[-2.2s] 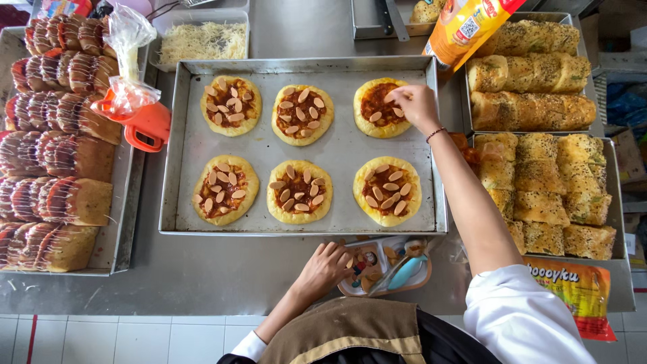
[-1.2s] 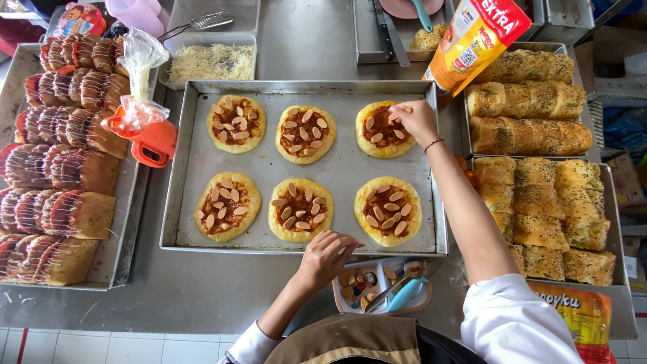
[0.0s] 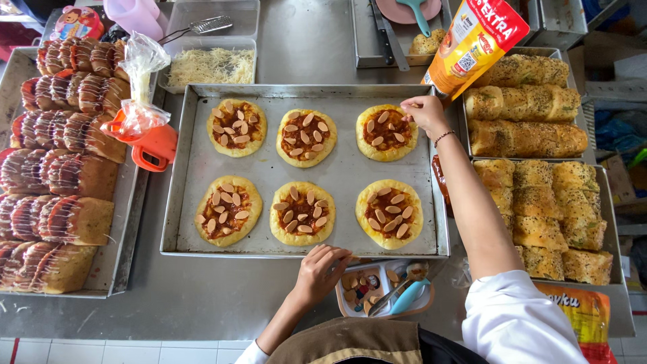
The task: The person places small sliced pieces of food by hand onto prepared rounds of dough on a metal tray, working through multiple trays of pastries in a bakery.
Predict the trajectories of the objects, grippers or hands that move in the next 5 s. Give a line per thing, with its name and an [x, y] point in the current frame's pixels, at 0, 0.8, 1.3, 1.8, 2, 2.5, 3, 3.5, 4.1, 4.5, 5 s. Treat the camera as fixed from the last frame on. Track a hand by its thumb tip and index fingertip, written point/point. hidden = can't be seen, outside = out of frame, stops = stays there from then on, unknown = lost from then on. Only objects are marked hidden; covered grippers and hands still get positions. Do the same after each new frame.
handful of sausage slices: [406, 111] [414, 112] [611, 337] outside outside outside [643, 137] [480, 143] [380, 161] [368, 149] [385, 153]
sausage slice: hidden hidden [370, 301] [450, 302] [470, 305] [596, 261] [546, 205] [387, 180] [385, 178] [383, 179] [381, 171]
left hand: [348, 260]/[347, 253] [345, 268]/[342, 260] [381, 300]/[382, 289] [447, 311]/[444, 306] [469, 319]/[458, 312] [591, 271]/[593, 264] [545, 217]/[544, 214] [399, 185]/[387, 184] [389, 180]/[383, 181] [387, 183]/[387, 176] [384, 178]/[379, 169]
right hand: [402, 106]/[402, 105] [418, 104]/[416, 103] [641, 322]/[641, 314] outside outside outside [642, 120]/[633, 122] [477, 135]/[472, 139] [380, 165]/[376, 162] [355, 149]/[357, 151] [380, 149]/[379, 153]

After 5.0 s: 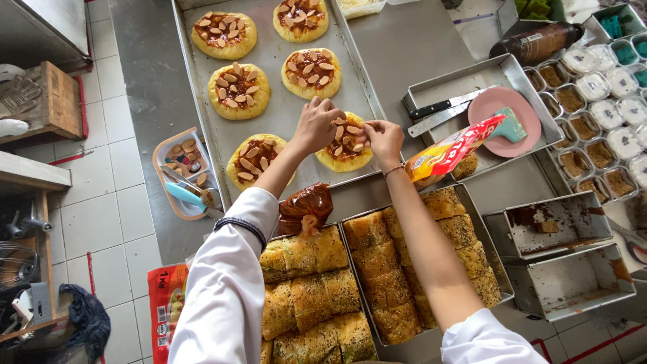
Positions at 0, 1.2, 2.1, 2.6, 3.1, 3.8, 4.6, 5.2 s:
handful of sausage slices: [364, 132] [354, 128] [356, 114] [406, 255] outside outside [334, 180] [341, 142]
left hand: [330, 125]/[340, 119] [324, 122]/[336, 112] outside outside outside outside [67, 168]/[75, 170] [208, 69]/[211, 64]
right hand: [367, 125]/[364, 126] [355, 121]/[351, 121] [354, 110]/[357, 104] [420, 251]/[407, 231] outside outside [337, 176]/[339, 182] [333, 128]/[343, 143]

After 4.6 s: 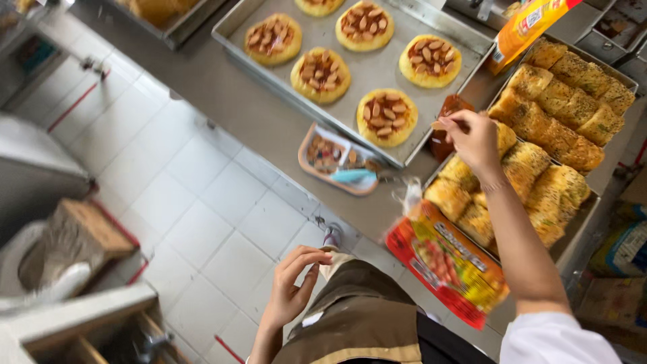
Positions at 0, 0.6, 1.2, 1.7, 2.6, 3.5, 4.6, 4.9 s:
knife with light blue handle: [353, 176] [353, 176] [353, 176] [372, 177] [354, 182] stops
handful of sausage slices: [442, 126] [404, 118] hidden hidden hidden hidden hidden hidden
left hand: [314, 266]/[326, 255] [301, 150]/[301, 145] [323, 179]/[330, 174] [350, 179]/[365, 169] [317, 139]/[320, 134] [313, 147]/[320, 144] [305, 162]/[309, 157] [302, 155]/[311, 148]
right hand: [442, 120]/[444, 125] [390, 116]/[405, 118] [336, 172]/[340, 172] [349, 182]/[361, 180] [324, 156]/[330, 146] [325, 141]/[328, 130] [315, 168]/[322, 164] [311, 186]/[326, 176]

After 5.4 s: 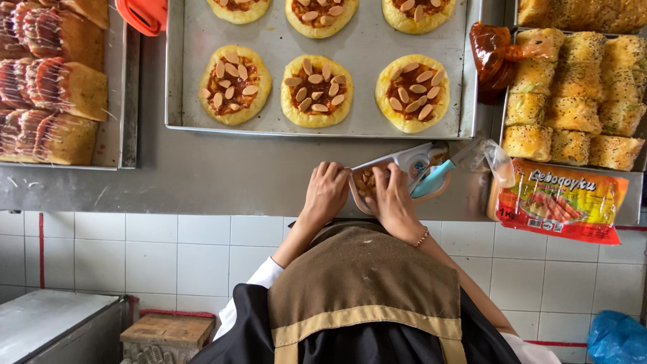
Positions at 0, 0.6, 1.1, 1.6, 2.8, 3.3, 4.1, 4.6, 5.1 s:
small bunch of sausage slices: [368, 181] [365, 182] [377, 148] outside outside outside [410, 145] [372, 178] [373, 180]
left hand: [348, 181]/[350, 172] [345, 180]/[347, 170] [312, 177]/[316, 168] [269, 181]/[263, 169] [263, 183]/[255, 167] [260, 185]/[251, 167] [280, 179]/[273, 162] stops
right hand: [366, 195]/[377, 168] [364, 186]/[366, 176] [377, 138]/[372, 138] outside outside outside [412, 128]/[403, 127] [378, 178]/[368, 165] [377, 203]/[384, 193]

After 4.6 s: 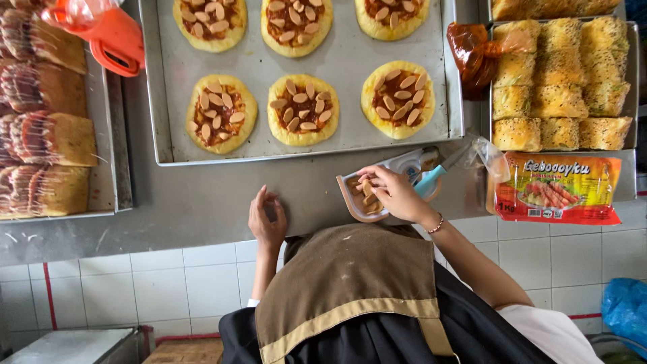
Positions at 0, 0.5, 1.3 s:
right hand: [373, 186]/[362, 174] [375, 210]/[380, 199] [425, 13]/[420, 19]

